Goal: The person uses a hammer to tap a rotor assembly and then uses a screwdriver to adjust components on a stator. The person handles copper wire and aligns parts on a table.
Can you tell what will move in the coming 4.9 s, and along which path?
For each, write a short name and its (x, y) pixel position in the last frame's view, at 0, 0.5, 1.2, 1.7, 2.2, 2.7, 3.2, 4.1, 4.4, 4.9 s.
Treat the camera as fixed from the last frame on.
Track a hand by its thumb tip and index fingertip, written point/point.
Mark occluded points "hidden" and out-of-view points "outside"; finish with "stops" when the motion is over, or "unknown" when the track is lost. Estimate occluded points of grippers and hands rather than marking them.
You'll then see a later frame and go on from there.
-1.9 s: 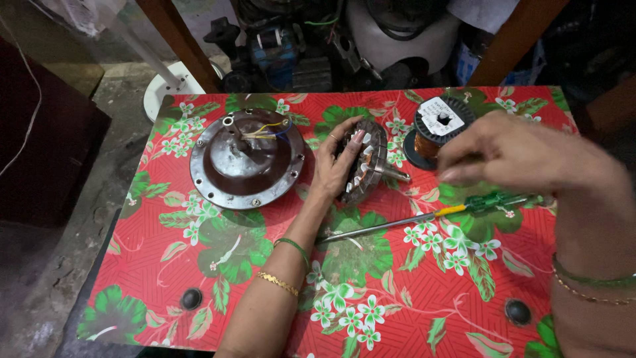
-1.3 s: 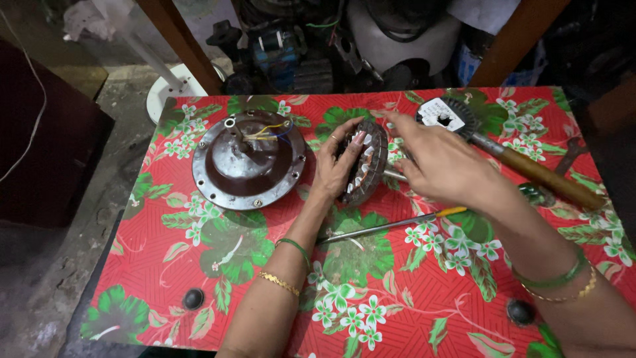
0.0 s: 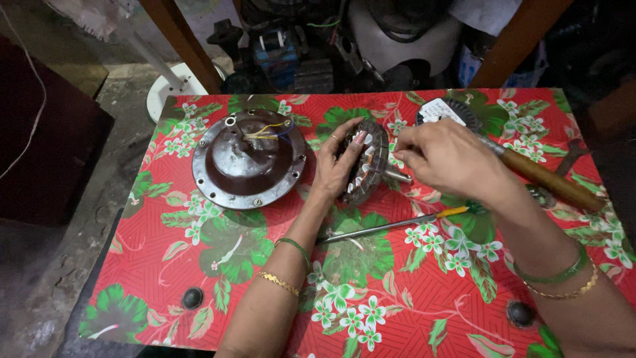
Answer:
right hand: (400, 157)/(404, 150) (401, 174)/(398, 169) (398, 156)/(402, 138) (395, 151)/(396, 142) (499, 143)/(499, 136) (404, 152)/(405, 131) (387, 142)/(396, 139) (444, 165)/(432, 156) (434, 208)/(428, 202) (440, 152)/(443, 111)

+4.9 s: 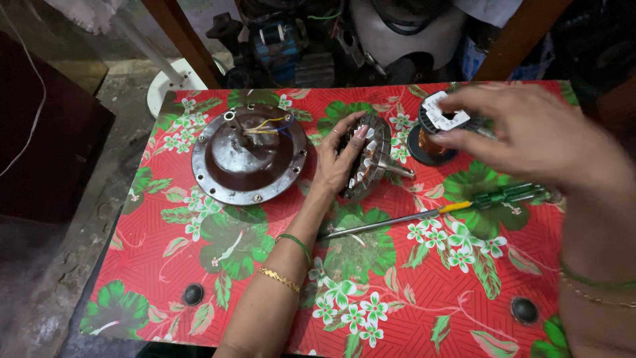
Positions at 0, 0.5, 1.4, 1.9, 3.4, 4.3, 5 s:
right hand: (443, 146)/(447, 104) (398, 169)/(410, 170) (445, 154)/(439, 137) (404, 163)/(406, 162) (400, 117)/(411, 116) (427, 196)/(421, 191) (388, 182)/(391, 156)

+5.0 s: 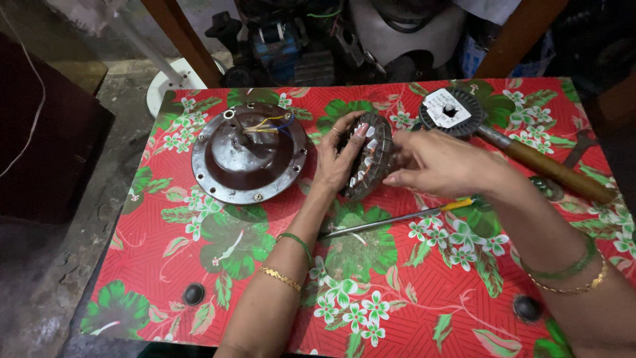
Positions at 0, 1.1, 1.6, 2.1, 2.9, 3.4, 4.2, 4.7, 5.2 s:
right hand: (389, 181)/(392, 155) (463, 133)/(466, 121) (397, 180)/(410, 176) (408, 123)/(411, 130) (403, 182)/(407, 151) (410, 150)/(415, 148) (498, 141)/(500, 136) (400, 180)/(409, 167) (406, 131)/(412, 133)

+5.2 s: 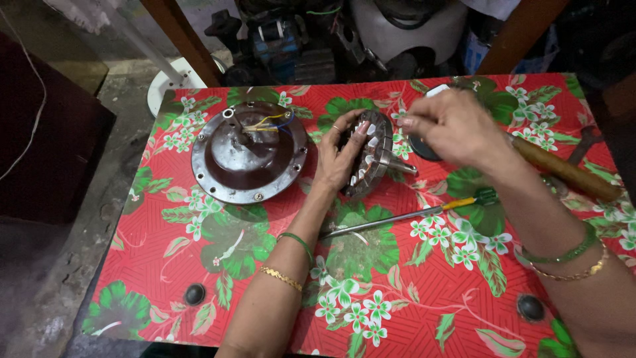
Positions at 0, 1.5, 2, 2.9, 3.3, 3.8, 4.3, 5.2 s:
right hand: (405, 128)/(412, 130) (391, 181)/(402, 177) (412, 177)/(407, 166) (441, 150)/(430, 150) (418, 165)/(410, 179) (427, 97)/(413, 117) (444, 183)/(441, 197) (422, 139)/(429, 118)

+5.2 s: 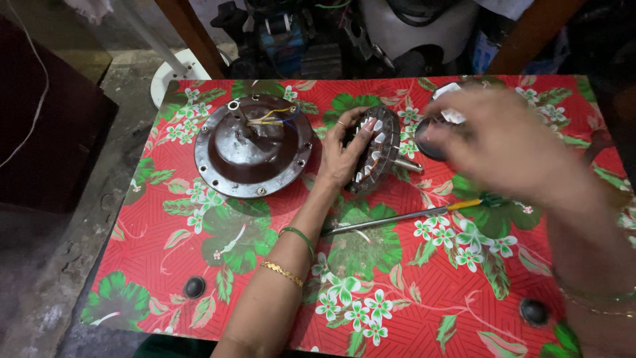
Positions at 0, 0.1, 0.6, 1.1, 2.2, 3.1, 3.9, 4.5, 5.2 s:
right hand: (431, 138)/(438, 117) (399, 160)/(414, 142) (396, 186)/(401, 178) (454, 93)/(458, 94) (397, 161)/(409, 161) (436, 105)/(442, 102) (420, 150)/(417, 121) (420, 152)/(422, 153) (416, 162)/(415, 136)

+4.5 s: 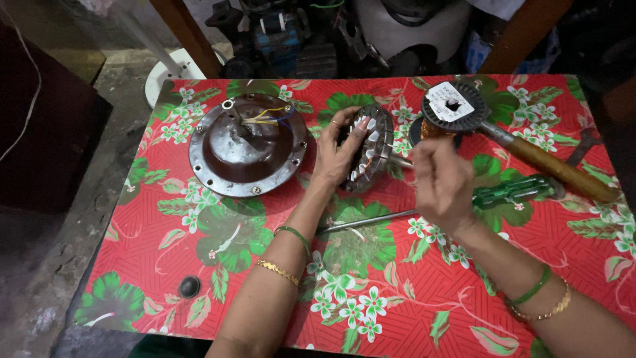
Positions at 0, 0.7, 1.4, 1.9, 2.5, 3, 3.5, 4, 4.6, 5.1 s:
right hand: (414, 151)/(416, 153) (410, 162)/(409, 135) (400, 158)/(406, 157) (405, 154)/(412, 153) (452, 134)/(451, 142) (392, 172)/(402, 143) (393, 172)/(405, 177) (431, 132)/(439, 144) (410, 173)/(414, 178) (433, 153)/(452, 156)

